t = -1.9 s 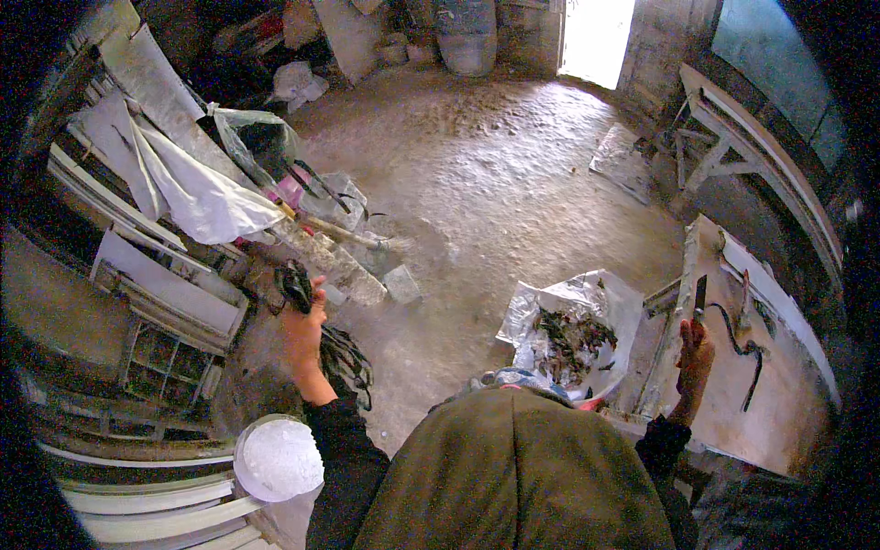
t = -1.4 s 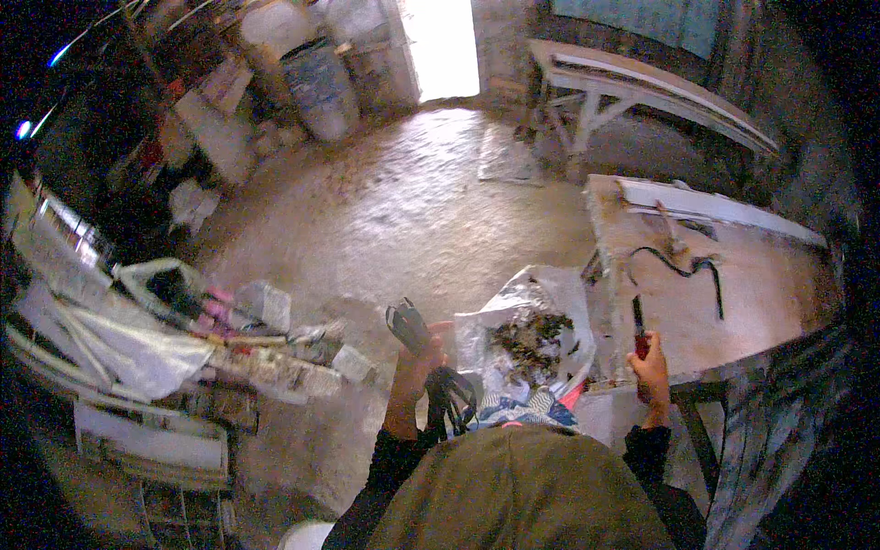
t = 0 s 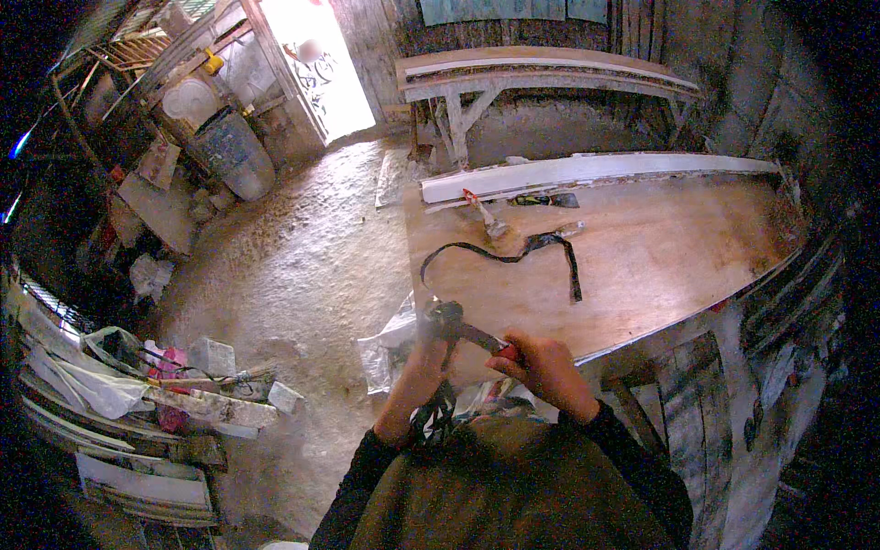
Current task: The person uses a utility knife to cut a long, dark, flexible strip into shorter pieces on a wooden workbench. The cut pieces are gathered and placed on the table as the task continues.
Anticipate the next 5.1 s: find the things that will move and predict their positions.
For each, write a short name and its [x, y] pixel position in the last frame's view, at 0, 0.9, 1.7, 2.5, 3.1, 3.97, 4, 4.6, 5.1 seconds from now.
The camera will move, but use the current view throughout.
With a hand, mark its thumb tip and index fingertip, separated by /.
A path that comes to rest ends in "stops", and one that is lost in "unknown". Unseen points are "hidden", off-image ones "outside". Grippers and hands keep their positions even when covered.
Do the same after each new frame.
red utility knife: [503, 351] [460, 360] [555, 340] [601, 299] [609, 263] [603, 273] stops
bundle of black rubber strips: [440, 351] [398, 348] [484, 339] [531, 305] [552, 284] [565, 280] [565, 280] [576, 275] [575, 279]
left hand: [438, 340]/[446, 335] [420, 349]/[418, 340] [500, 348]/[499, 347] [542, 305]/[520, 279] [552, 268]/[558, 279] [570, 278]/[564, 281] [572, 279]/[565, 280] [584, 271]/[579, 279] [586, 276]/[581, 282]
right hand: [495, 364]/[508, 350] [439, 370]/[466, 363] [537, 346]/[561, 346] [596, 308]/[605, 302] [603, 276]/[612, 268] [598, 288]/[601, 271] [598, 289]/[601, 273] [600, 284]/[603, 269] [602, 285]/[611, 268]

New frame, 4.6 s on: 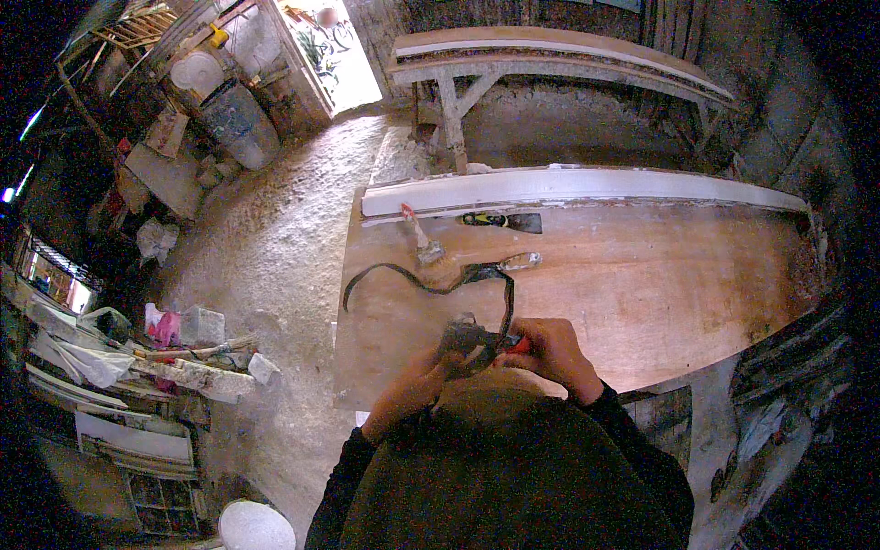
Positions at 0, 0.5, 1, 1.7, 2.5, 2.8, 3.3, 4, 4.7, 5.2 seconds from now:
red utility knife: [517, 344] [521, 343] [521, 347] [648, 271] [506, 345] [507, 341] [510, 340] [508, 345] [512, 334] [519, 331]
bundle of black rubber strips: [458, 352] [457, 355] [468, 364] [411, 382] [429, 344] [428, 341] [439, 340] [447, 334] [462, 334] [475, 345]
left hand: [461, 355]/[468, 353] [465, 360]/[472, 356] [476, 370]/[486, 370] [430, 378]/[437, 384] [444, 345]/[433, 330] [436, 348]/[427, 334] [429, 346]/[437, 326] [433, 340]/[441, 323] [467, 345]/[454, 323] [479, 356]/[467, 334]
right hand: [501, 360]/[514, 341] [507, 359]/[525, 341] [503, 365]/[520, 340] [633, 269]/[637, 276] [497, 360]/[511, 344] [497, 357]/[510, 341] [501, 352]/[515, 346] [496, 357]/[511, 350] [498, 349]/[518, 342] [513, 344]/[532, 336]

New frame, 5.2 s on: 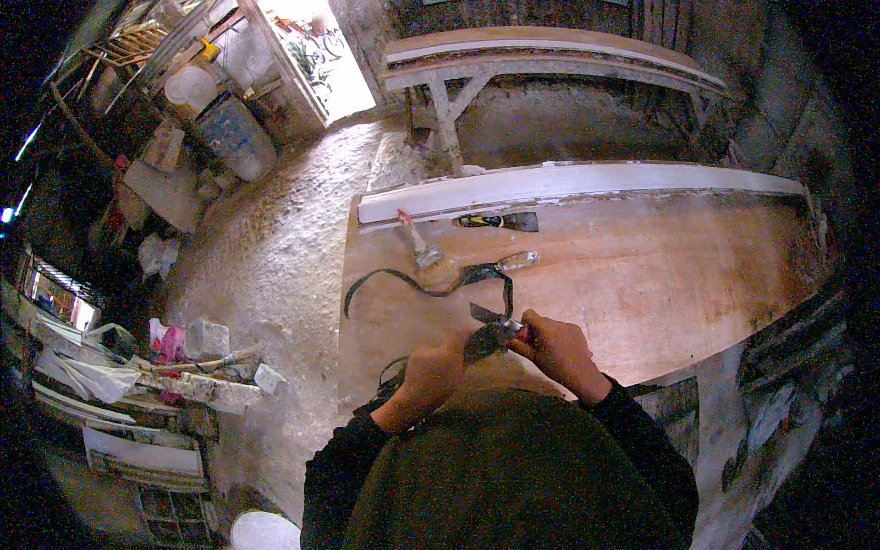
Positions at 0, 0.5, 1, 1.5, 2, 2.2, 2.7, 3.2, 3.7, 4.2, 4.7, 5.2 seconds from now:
red utility knife: [517, 330] [597, 288] [507, 347] [515, 352] [506, 350] [514, 352] [520, 356] [565, 304] [499, 348] [502, 352] [500, 356] [548, 337]
bundle of black rubber strips: [474, 346] [425, 356] [436, 360] [440, 364] [461, 373] [466, 382] [462, 381] [408, 361] [430, 355] [453, 359] [467, 366] [456, 387]
left hand: [479, 357]/[466, 335] [432, 357]/[432, 330] [449, 355]/[446, 343] [455, 361]/[461, 336] [463, 391]/[466, 362] [461, 393]/[471, 367] [451, 394]/[466, 374] [416, 360]/[419, 347] [440, 354]/[439, 335] [447, 361]/[466, 346] [470, 371]/[472, 371] [456, 384]/[455, 386]
right hand: [512, 344]/[530, 334] [585, 295]/[598, 293] [507, 362]/[528, 345] [516, 367]/[534, 347] [509, 357]/[525, 341] [513, 360]/[530, 346] [524, 365]/[533, 351] [555, 318]/[573, 308] [497, 362]/[513, 344] [507, 359]/[512, 340] [508, 364]/[510, 347] [554, 338]/[560, 334]

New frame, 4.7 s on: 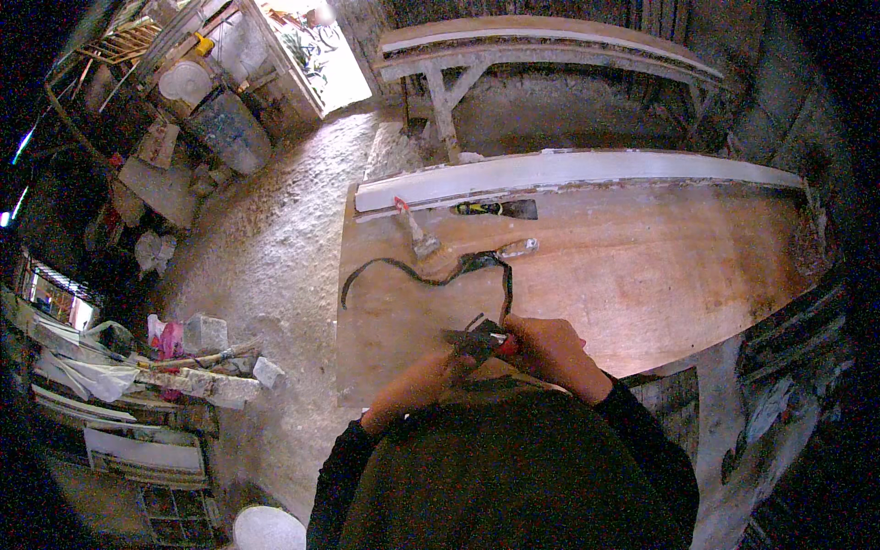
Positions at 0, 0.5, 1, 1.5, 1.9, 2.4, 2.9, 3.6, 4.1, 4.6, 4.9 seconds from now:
red utility knife: [502, 344] [550, 325] [546, 310] [510, 338] [527, 315] [551, 312] [553, 321] [548, 312] [557, 320] stops
bundle of black rubber strips: [467, 355] [457, 376] [400, 334] [409, 333] [404, 349] [408, 347] [409, 348] [410, 342] [442, 347] [473, 257] [429, 291]
left hand: [470, 360]/[473, 360] [457, 373]/[455, 375] [404, 328]/[400, 315] [411, 326]/[402, 313] [408, 335]/[399, 327] [416, 342]/[409, 329] [407, 336]/[405, 319] [401, 328]/[400, 315] [472, 357]/[476, 340] [461, 340]/[462, 324] [447, 328]/[432, 288]
right hand: [509, 352]/[511, 335] [555, 326]/[561, 323] [532, 327]/[552, 310] [498, 360]/[512, 332] [516, 330]/[536, 316] [543, 320]/[559, 316] [547, 327]/[558, 314] [543, 310]/[555, 284] [451, 337]/[425, 322] [456, 265]/[446, 265] [442, 329]/[428, 305]

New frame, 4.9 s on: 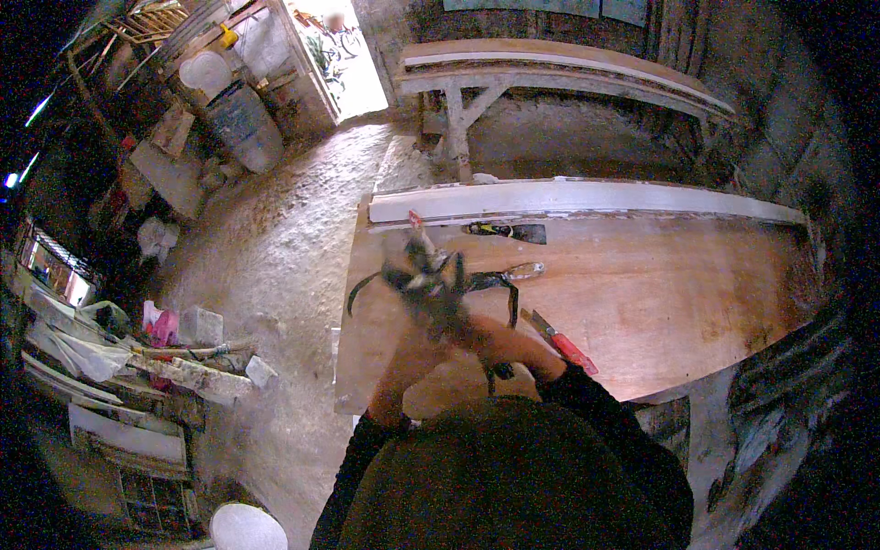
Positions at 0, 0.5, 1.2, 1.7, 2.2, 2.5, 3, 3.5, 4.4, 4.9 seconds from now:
red utility knife: [562, 342] [562, 342] [564, 337] [516, 348] [515, 348] [512, 349] [514, 340] [630, 292] [515, 349] [515, 355]
bundle of black rubber strips: [440, 305] [401, 333] [419, 347] [425, 351] [434, 354] [461, 365] [468, 371] [410, 392] [414, 389] [425, 386]
left hand: [455, 343]/[443, 302] [428, 339]/[434, 344] [429, 355]/[431, 350] [436, 359]/[438, 352] [428, 365]/[432, 354] [446, 372]/[448, 363] [465, 392]/[463, 383] [435, 394]/[432, 390] [425, 397]/[425, 387] [433, 401]/[437, 392]
right hand: [451, 343]/[438, 319] [473, 386]/[460, 359] [554, 340]/[558, 334] [514, 368]/[520, 348] [515, 368]/[525, 350] [514, 360]/[523, 347] [510, 350]/[524, 339] [617, 298]/[622, 302] [515, 365]/[529, 345] [518, 365]/[526, 348]

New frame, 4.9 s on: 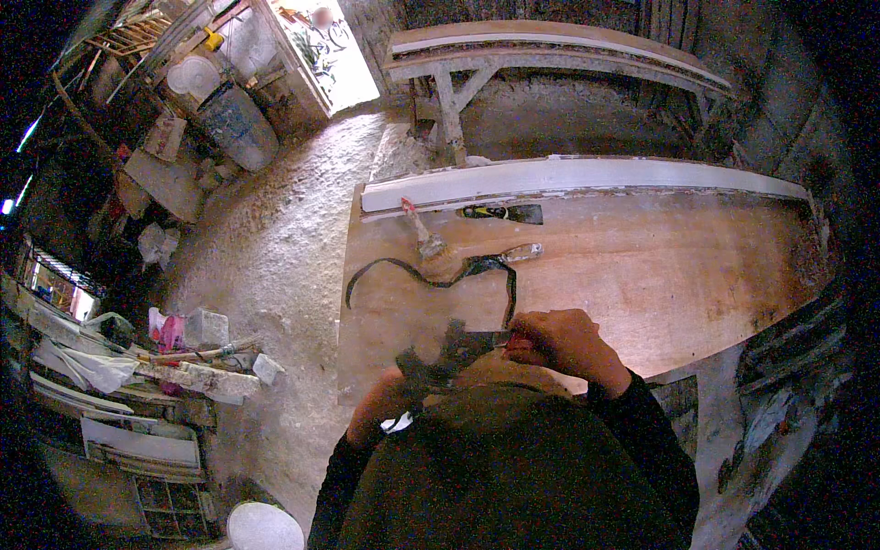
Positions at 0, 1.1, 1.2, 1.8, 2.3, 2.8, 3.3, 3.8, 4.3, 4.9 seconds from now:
red utility knife: [510, 340] [616, 272] [560, 302] [499, 344] [504, 332] [508, 330] [506, 326] [499, 319] [505, 328] [528, 339]
bundle of black rubber strips: [424, 374] [384, 376] [390, 359] [411, 337] [429, 340] [433, 332] [432, 328] [466, 331] [453, 342] [445, 352]
left hand: [432, 390]/[437, 380] [394, 382]/[392, 396] [399, 362]/[398, 378] [423, 344]/[415, 367] [430, 353]/[416, 356] [438, 352]/[430, 342] [440, 347]/[432, 341] [464, 360]/[458, 343] [448, 370]/[452, 353] [440, 384]/[438, 369]
right hand: [516, 349]/[524, 331] [610, 277]/[622, 276] [557, 309]/[568, 301] [497, 361]/[513, 340] [503, 347]/[516, 335] [506, 345]/[522, 333] [504, 340]/[519, 327] [497, 330]/[511, 319] [506, 340]/[519, 329] [545, 331]/[555, 322]

